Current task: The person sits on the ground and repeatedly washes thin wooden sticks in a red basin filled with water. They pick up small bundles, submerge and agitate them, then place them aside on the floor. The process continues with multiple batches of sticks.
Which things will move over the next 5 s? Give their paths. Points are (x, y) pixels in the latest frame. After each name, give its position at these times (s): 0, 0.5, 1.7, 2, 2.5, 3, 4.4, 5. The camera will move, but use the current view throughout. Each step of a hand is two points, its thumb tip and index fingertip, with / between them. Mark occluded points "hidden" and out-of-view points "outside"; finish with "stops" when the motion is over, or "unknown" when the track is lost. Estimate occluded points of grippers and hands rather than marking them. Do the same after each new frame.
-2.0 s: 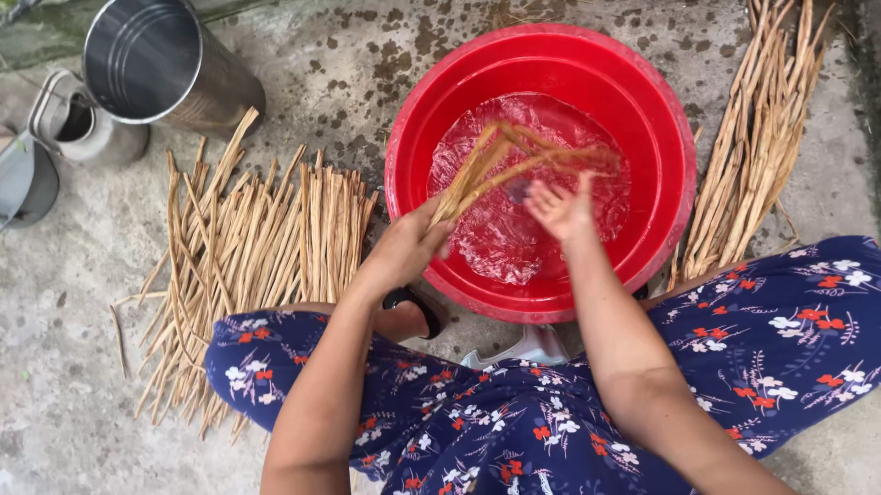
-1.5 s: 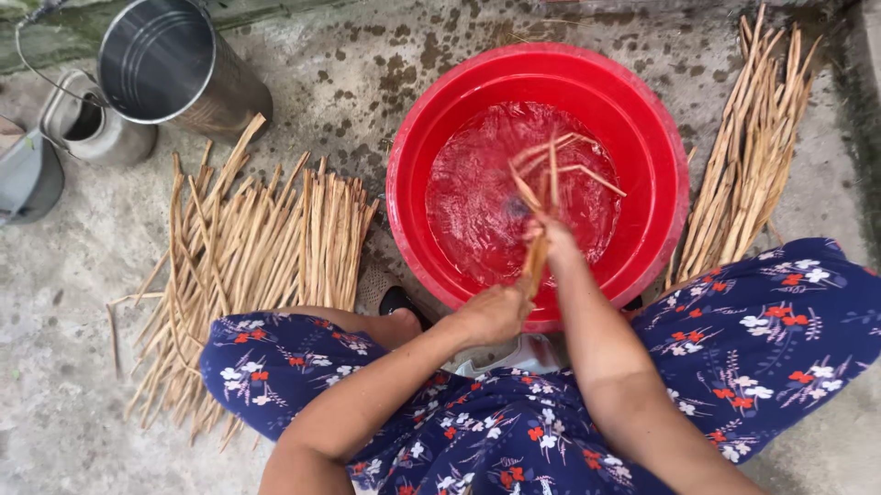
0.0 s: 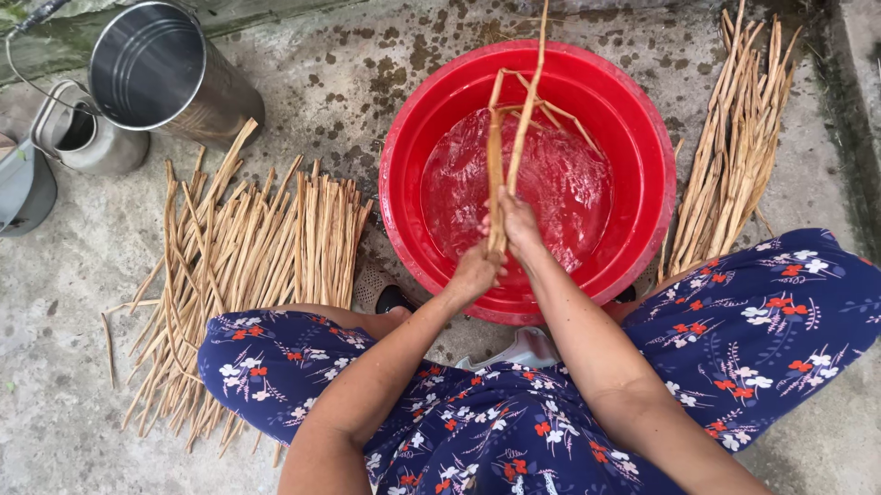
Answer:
bundle of thin tan sticks: (507, 148) (495, 155) (555, 217) (491, 162) (547, 219) (511, 187) (513, 209) (517, 172)
left hand: (499, 246)/(507, 249) (493, 232)/(495, 258) (501, 275)/(494, 279) (485, 233)/(488, 255) (507, 284)/(502, 304) (519, 274)/(511, 299) (415, 256)/(413, 231) (463, 248)/(455, 242)
right hand: (502, 186)/(487, 202) (491, 192)/(480, 196) (597, 177)/(564, 175) (473, 197)/(464, 201) (596, 183)/(564, 191) (498, 188)/(490, 193) (616, 139)/(585, 143) (535, 227)/(533, 233)

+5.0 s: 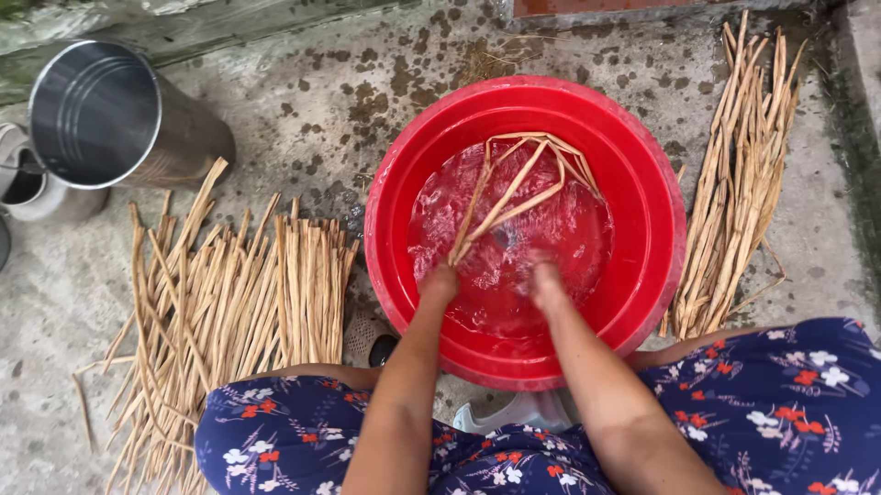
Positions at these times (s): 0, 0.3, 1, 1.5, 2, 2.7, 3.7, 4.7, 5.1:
bundle of thin tan sticks: (507, 186) (518, 190) (532, 218) (521, 234) (463, 173) (442, 165) (486, 171) (496, 190) (536, 235)
left hand: (454, 267)/(445, 260) (468, 274)/(459, 274) (533, 314)/(514, 308) (438, 286)/(438, 269) (475, 267)/(463, 277) (405, 225)/(414, 237) (459, 250)/(462, 262) (475, 267)/(476, 277) (490, 300)/(493, 291)
right hand: (528, 244)/(527, 249) (490, 266)/(492, 249) (505, 235)/(501, 241) (599, 180)/(570, 189) (453, 207)/(444, 206) (553, 188)/(514, 203) (482, 204)/(463, 212) (461, 215)/(454, 215) (555, 199)/(534, 199)

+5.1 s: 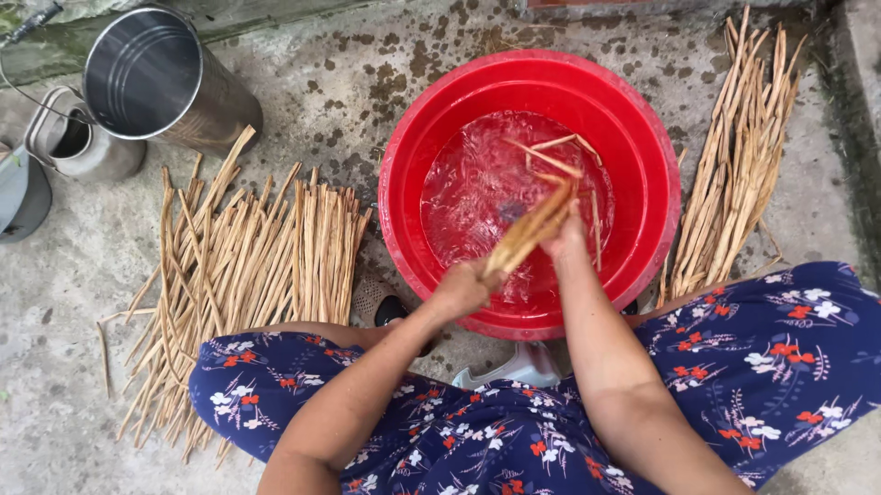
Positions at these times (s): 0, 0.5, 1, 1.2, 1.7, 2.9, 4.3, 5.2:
bundle of thin tan sticks: (544, 220) (518, 174) (513, 176) (523, 194) (513, 191) (469, 171) (498, 172) (495, 213)
left hand: (497, 278)/(500, 271) (511, 261)/(508, 263) (459, 240)/(449, 237) (488, 273)/(476, 262) (496, 268)/(486, 268) (460, 230)/(460, 237) (466, 262)/(462, 260) (540, 301)/(531, 298)
right hand: (564, 187)/(543, 188) (519, 195)/(505, 207) (561, 236)/(564, 247) (495, 250)/(503, 244) (509, 245)/(520, 244) (483, 186)/(471, 194) (480, 229)/(489, 214) (497, 257)/(496, 254)

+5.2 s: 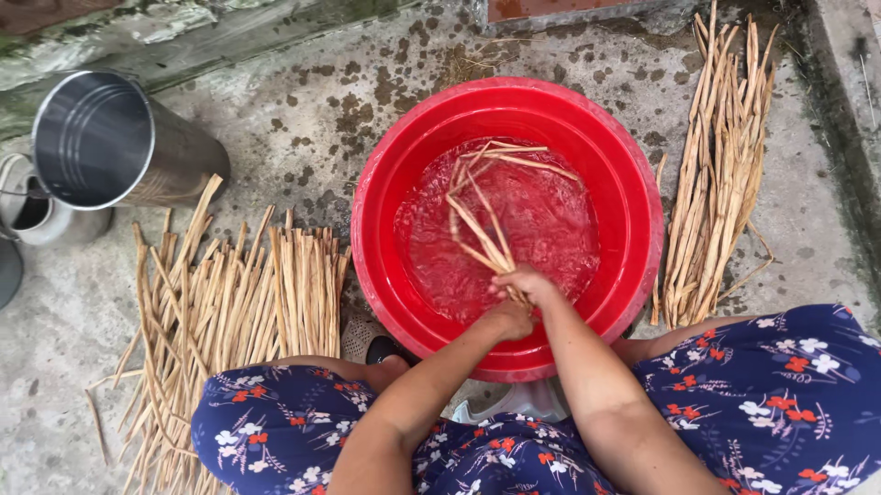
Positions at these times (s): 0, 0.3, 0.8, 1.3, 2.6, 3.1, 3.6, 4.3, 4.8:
bundle of thin tan sticks: (479, 227) (521, 215) (454, 202) (398, 189) hidden hidden hidden hidden hidden
bundle of thin tan sticks: hidden hidden hidden hidden hidden hidden hidden (281, 344) (228, 337)
left hand: (533, 313)/(524, 309) (523, 304)/(512, 311) (503, 277)/(491, 272) (437, 191)/(432, 184) (406, 169)/(409, 146) (144, 276)/(143, 268) (298, 343)/(278, 343) (296, 345)/(269, 342) (257, 354)/(242, 346)
right hand: (485, 272)/(485, 268) (522, 212)/(510, 210) (458, 225)/(452, 216) (469, 275)/(447, 210) (717, 269)/(726, 249) (732, 193)/(735, 168) unknown

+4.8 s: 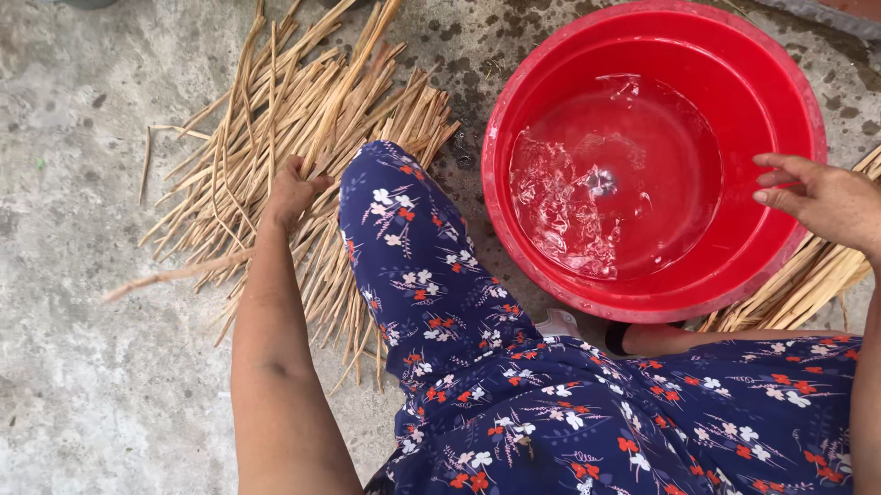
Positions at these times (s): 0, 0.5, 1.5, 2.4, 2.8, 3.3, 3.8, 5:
bundle of thin tan sticks: (314, 148) (321, 97) (586, 119) (566, 139) (573, 169) (616, 166) (645, 195) (581, 194)
left hand: (332, 179)/(320, 166) (329, 122)/(327, 106) (613, 91)/(649, 76) (595, 183)/(578, 172) (585, 230)/(578, 236) (589, 223)/(567, 230) (589, 220)/(574, 221) (523, 186)/(521, 183)
right hand: (757, 196)/(764, 162) (761, 203)/(768, 169) (741, 201)/(751, 164) (553, 203)/(567, 190) (566, 240)/(556, 247) (587, 232)/(585, 239) (562, 237)/(554, 236) (675, 207)/(654, 208)

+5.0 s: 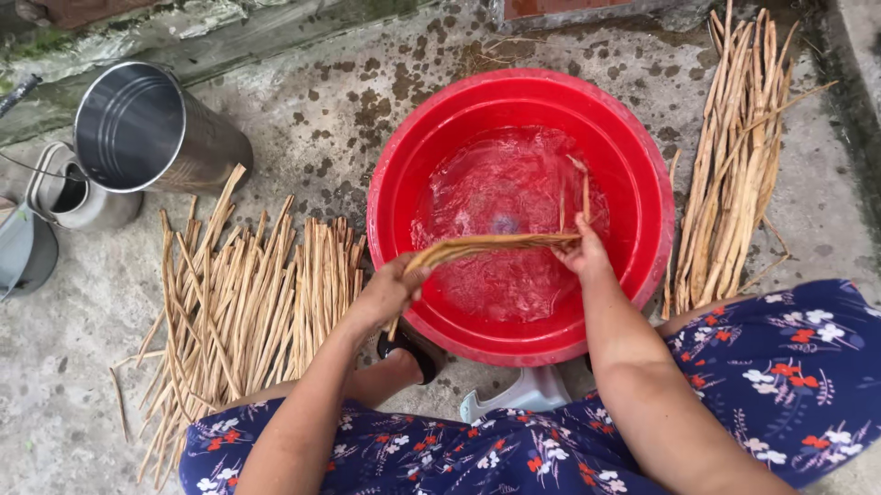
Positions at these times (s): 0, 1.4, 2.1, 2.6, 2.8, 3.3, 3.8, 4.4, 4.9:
bundle of thin tan sticks: (496, 242) (515, 210) (480, 165) (587, 203) (562, 155) (532, 181) (558, 226) (507, 203) (480, 168)
left hand: (430, 272)/(432, 266) (506, 283)/(491, 286) (474, 220)/(475, 216) (546, 271)/(536, 272) (502, 239)/(508, 237) (537, 261)/(524, 280) (504, 281)/(494, 289) (541, 279)/(532, 296) (448, 225)/(457, 236)
right hand: (589, 207)/(573, 215) (497, 204)/(496, 209) (507, 166)/(495, 179) (646, 83)/(627, 95) (669, 60)/(635, 81) (515, 172)/(510, 173) (649, 150)/(628, 159) (500, 199)/(495, 198) (621, 177)/(598, 188)

